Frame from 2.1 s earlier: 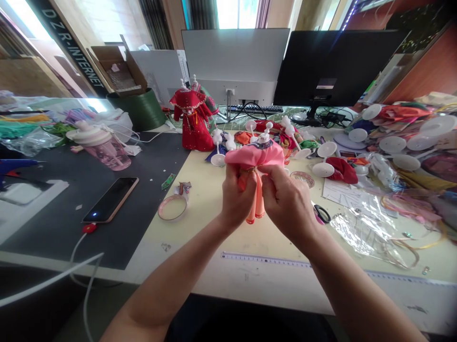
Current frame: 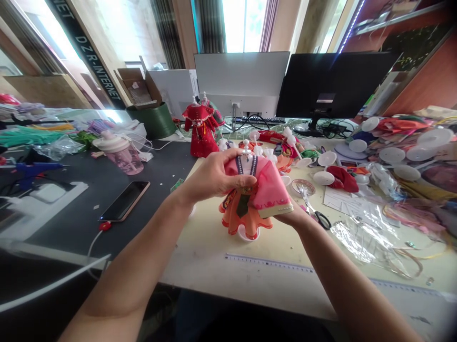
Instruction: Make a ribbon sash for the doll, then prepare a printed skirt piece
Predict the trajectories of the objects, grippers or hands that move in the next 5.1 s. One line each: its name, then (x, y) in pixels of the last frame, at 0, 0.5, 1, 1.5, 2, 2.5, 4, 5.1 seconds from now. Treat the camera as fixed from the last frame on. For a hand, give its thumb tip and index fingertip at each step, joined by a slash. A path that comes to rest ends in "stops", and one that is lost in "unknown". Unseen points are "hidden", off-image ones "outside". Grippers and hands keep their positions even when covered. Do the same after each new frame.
pink and orange doll dress on a stand: (250, 192) (249, 193) (247, 189) (248, 191) (251, 192) (251, 192) (243, 185) (244, 184)
left hand: (255, 181)/(254, 161) (259, 184)/(252, 174) (249, 177)/(246, 166) (247, 190)/(243, 175) (246, 194)/(244, 172) (257, 189)/(252, 153) (213, 166)/(210, 156) (197, 165)/(196, 164)

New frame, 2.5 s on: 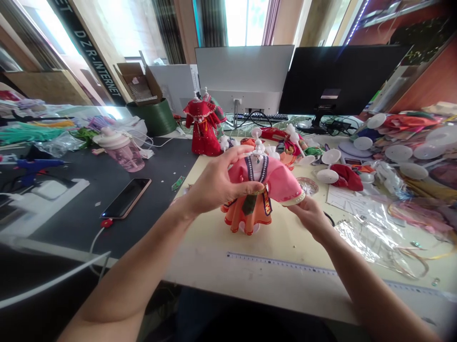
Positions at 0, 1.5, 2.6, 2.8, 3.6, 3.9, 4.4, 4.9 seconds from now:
pink and orange doll dress on a stand: (254, 190) (247, 184) (248, 183) (247, 183) (247, 183) (247, 183) (248, 183) (236, 168)
left hand: (262, 187)/(256, 150) (216, 164)/(212, 153) (199, 162)/(197, 161) (201, 162)/(187, 153) (205, 164)/(188, 155) (206, 165)/(190, 150) (258, 181)/(253, 145) (234, 143)/(233, 123)
right hand: (284, 201)/(279, 198) (291, 172)/(289, 178) (295, 170)/(301, 167) (298, 167)/(301, 160) (294, 169)/(299, 154) (288, 169)/(289, 160) (281, 190)/(280, 183) (281, 211)/(278, 204)

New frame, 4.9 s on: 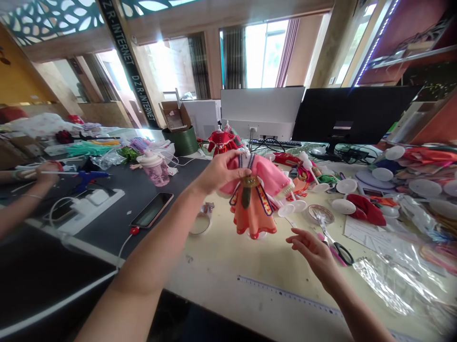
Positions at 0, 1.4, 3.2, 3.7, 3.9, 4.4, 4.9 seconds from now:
pink and orange doll dress on a stand: (251, 193) (218, 155) stops
left hand: (252, 174)/(252, 159) (216, 146)/(217, 137) (224, 132)/(223, 131) (223, 133)/(223, 131) (223, 133)/(223, 130) (193, 126)/(194, 127) (244, 179)/(245, 178)
right hand: (294, 238)/(291, 231) (285, 249)/(283, 242) unknown

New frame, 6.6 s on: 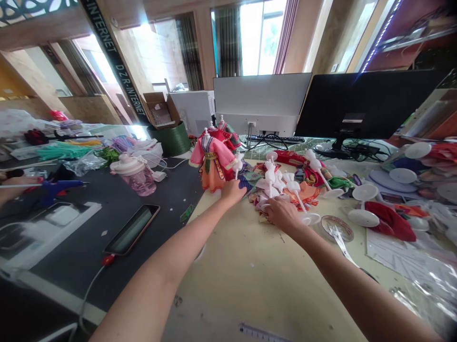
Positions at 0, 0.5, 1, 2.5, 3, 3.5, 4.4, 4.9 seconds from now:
white miniature mannequin stand: (237, 168) (241, 168) (246, 171) (286, 165) (288, 163) (303, 171) (245, 197) (242, 190)
blue and purple printed skirt piece: (252, 175) (252, 175) (252, 175) (253, 174) (256, 164) (274, 220) (238, 285) (238, 271)
left hand: (244, 187)/(240, 184) (247, 188)/(244, 185) (250, 192)/(249, 190) (254, 164)/(250, 161) (253, 148)/(255, 143) (272, 211)/(275, 206) (254, 233)/(256, 240) (239, 226)/(242, 232)
right hand: (266, 210)/(268, 205) (266, 208)/(267, 208) (265, 208)/(268, 207) (283, 203)/(279, 199) (283, 202)/(280, 198) (298, 219)/(295, 214) (249, 266)/(245, 257) (263, 205)/(264, 197)

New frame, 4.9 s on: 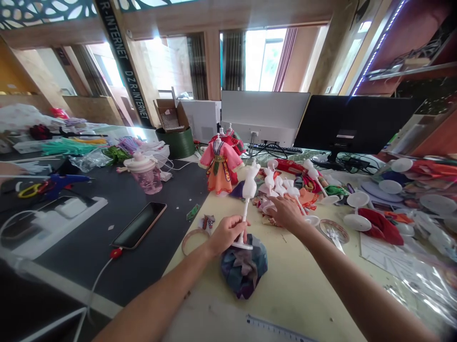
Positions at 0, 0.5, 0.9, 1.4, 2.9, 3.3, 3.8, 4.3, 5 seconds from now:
white miniature mannequin stand: (249, 191) (241, 188) (244, 188) (239, 185) (323, 218) (315, 218) (318, 217) (315, 217) (308, 210)
white miniature mannequin stand: (270, 183) (267, 176) (253, 170) hidden (250, 185) stops
left hand: (248, 221)/(249, 228) (240, 219)/(241, 229) (241, 221)/(243, 228) (240, 217)/(242, 223) (208, 215)/(205, 208) (214, 233)/(212, 225) (289, 242)/(294, 235) (299, 237)/(303, 245) (289, 226)/(290, 231)
right hand: (267, 207)/(268, 199) (262, 204)/(262, 204) (246, 212)/(248, 206) unknown

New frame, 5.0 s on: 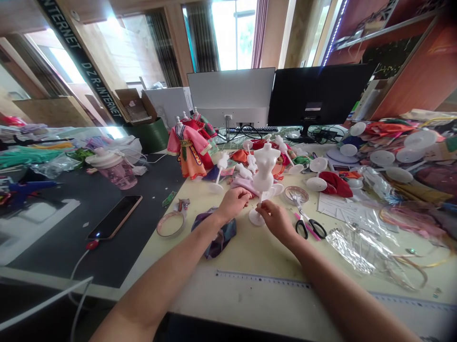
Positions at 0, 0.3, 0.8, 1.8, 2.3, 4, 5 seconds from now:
white miniature mannequin stand: (264, 177) (262, 178) (258, 175) (254, 171) stops
left hand: (250, 194)/(252, 199) (235, 194)/(232, 205) (229, 202)/(231, 205) (242, 225)/(248, 220) (252, 238)/(258, 220) (249, 235)/(254, 230) (249, 235)/(253, 230)
right hand: (259, 208)/(259, 212) (256, 208)/(257, 212) (252, 202)/(252, 204) (250, 221)/(246, 233) (249, 232)/(249, 241) (339, 166)/(336, 166) (298, 188)/(301, 181)

